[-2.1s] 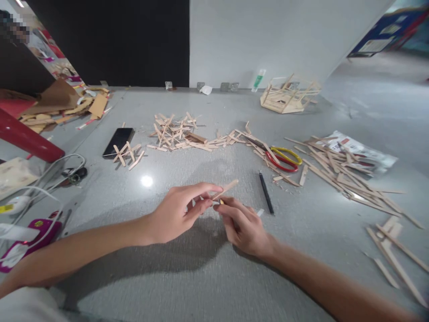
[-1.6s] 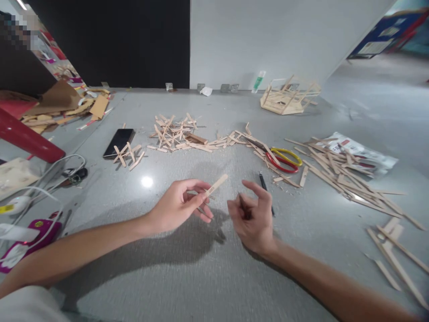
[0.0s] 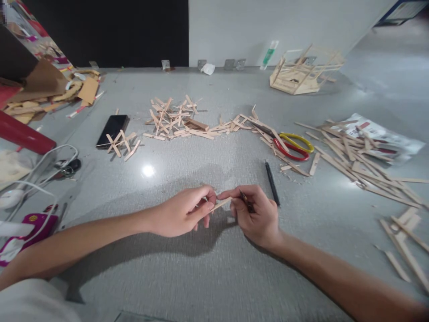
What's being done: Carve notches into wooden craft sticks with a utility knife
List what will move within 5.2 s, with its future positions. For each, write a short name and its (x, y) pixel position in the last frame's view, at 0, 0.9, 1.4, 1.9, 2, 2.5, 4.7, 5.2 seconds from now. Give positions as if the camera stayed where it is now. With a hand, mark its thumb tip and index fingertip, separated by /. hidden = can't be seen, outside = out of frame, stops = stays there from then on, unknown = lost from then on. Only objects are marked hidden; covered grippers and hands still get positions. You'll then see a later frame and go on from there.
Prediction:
wooden craft stick: (221, 203) (219, 201) (212, 188) (215, 188) (215, 188) (214, 188) (200, 183) (201, 188)
slim gold and black utility knife: (245, 201) (247, 198) (249, 199) (248, 200) (247, 200) (246, 200) (232, 190) (232, 190)
left hand: (217, 203)/(213, 213) (219, 197)/(214, 205) (195, 170)/(201, 171) (202, 187)/(207, 188) (200, 187)/(207, 189) (205, 190)/(208, 190) (193, 180)/(192, 186) (191, 182)/(196, 183)

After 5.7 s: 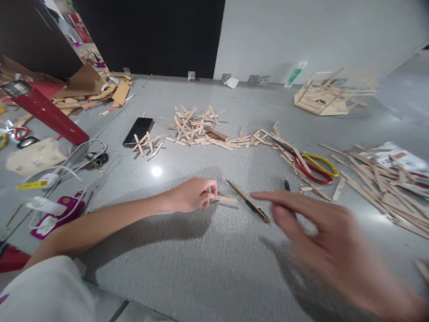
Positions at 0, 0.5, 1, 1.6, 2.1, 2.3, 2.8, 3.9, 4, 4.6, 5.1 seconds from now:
wooden craft stick: (224, 199) (224, 203) (225, 195) (230, 194) (230, 186) (231, 185) (231, 186) (230, 188) (231, 188) (232, 190) (224, 202)
slim gold and black utility knife: (250, 202) (254, 195) (251, 211) (254, 212) (253, 210) (252, 209) (252, 209) (251, 211) (252, 211) (260, 206) (254, 217)
left hand: (213, 196)/(213, 202) (219, 200)/(213, 209) (222, 195)/(216, 203) (224, 196)/(219, 207) (230, 198)/(231, 207) (230, 199)/(230, 211) (229, 198)/(227, 212) (228, 200)/(222, 215) (228, 200)/(222, 215) (229, 198)/(226, 215) (222, 201)/(207, 214)
right hand: (267, 223)/(257, 209) (249, 198)/(242, 195) (248, 210)/(232, 196) (248, 208)/(234, 194) (246, 205)/(237, 194) (248, 207)/(235, 193) (249, 209)/(234, 192) (244, 208)/(237, 199) (244, 208)/(238, 199) (246, 200)/(242, 195) (248, 213)/(233, 203)

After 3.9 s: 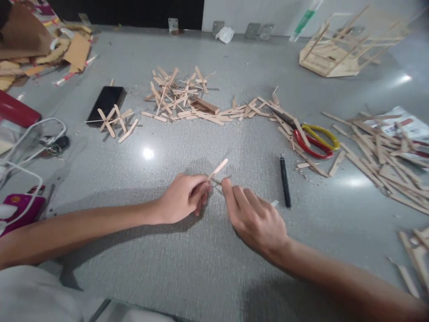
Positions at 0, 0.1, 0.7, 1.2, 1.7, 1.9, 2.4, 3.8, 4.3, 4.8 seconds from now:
wooden craft stick: (217, 171) (217, 170) (218, 173) (209, 187) (209, 190) stops
slim gold and black utility knife: (240, 194) (241, 194) (250, 189) (243, 200) (242, 200) (242, 201) (243, 201) stops
left hand: (213, 184)/(207, 201) (213, 185)/(207, 202) (215, 183)/(212, 201) (208, 186)/(190, 202) (205, 188)/(188, 200) stops
right hand: (233, 191)/(225, 182) (232, 191)/(226, 182) (234, 182)/(230, 177) (236, 196)/(220, 187) (239, 198)/(221, 189) (238, 199)/(221, 190) (237, 199)/(220, 192) (235, 199)/(222, 192) (237, 199)/(222, 191) (237, 198)/(223, 188)

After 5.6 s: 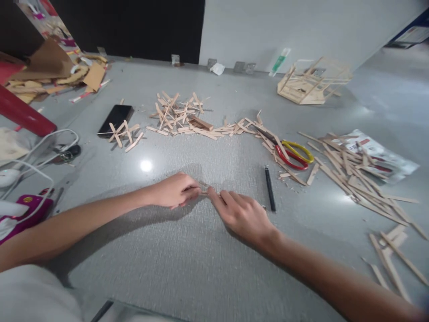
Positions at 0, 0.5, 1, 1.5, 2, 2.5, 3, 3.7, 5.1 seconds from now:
slim gold and black utility knife: (233, 199) (235, 201) (232, 199) (249, 206) (238, 201) (238, 202) (238, 200) (243, 200) (240, 194)
right hand: (223, 199)/(211, 190) (221, 196)/(216, 193) (224, 195)/(218, 196) (230, 196)/(227, 192) (224, 197)/(218, 191) (226, 198)/(217, 187) (229, 196)/(219, 186) (218, 198)/(225, 201) (221, 191)/(225, 198)

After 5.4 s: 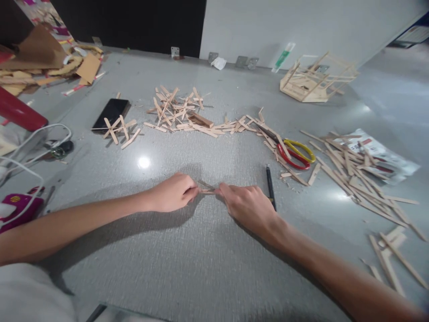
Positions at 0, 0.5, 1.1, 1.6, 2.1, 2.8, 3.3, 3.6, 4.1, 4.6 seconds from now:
wooden craft stick: (206, 192) (207, 192) (212, 188) (206, 195) (206, 193) (205, 194) (205, 203) (196, 213) (195, 220) (196, 219)
slim gold and black utility knife: (240, 195) (241, 195) (241, 189) (242, 202) (243, 202) (236, 202) (240, 202) (233, 215) stops
left hand: (201, 190)/(187, 205) (200, 190)/(188, 206) (205, 188)/(199, 199) (204, 190)/(190, 203) (204, 189)/(191, 204) (204, 188)/(189, 204) (203, 195)/(186, 204) (198, 205)/(180, 209) (194, 208)/(178, 212) (196, 208)/(179, 211)
right hand: (218, 192)/(223, 196) (218, 192)/(223, 198) (228, 187)/(226, 189) (220, 200)/(218, 195) (221, 198)/(219, 195) (215, 195)/(218, 194) (221, 202)/(213, 194) (211, 220)/(205, 210) stops

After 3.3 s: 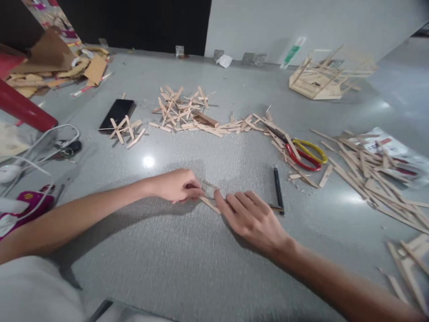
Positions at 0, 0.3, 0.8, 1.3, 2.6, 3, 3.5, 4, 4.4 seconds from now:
wooden craft stick: (209, 204) (201, 214) (199, 220) (200, 220) (201, 219) (203, 217) stops
slim gold and black utility knife: (245, 204) (238, 216) (239, 216) (240, 217) (242, 220) (245, 222) (243, 218) stops
left hand: (207, 196)/(190, 205) (202, 205)/(184, 209) (198, 209)/(182, 212) (200, 208)/(183, 211) (201, 208)/(184, 210) stops
right hand: (225, 203)/(217, 195) (215, 221)/(210, 210) (216, 221)/(210, 212) (217, 220)/(211, 211) (219, 222)/(211, 211) (217, 220)/(213, 209) (217, 218)/(215, 210) (219, 217)/(216, 212) (220, 217)/(217, 213)

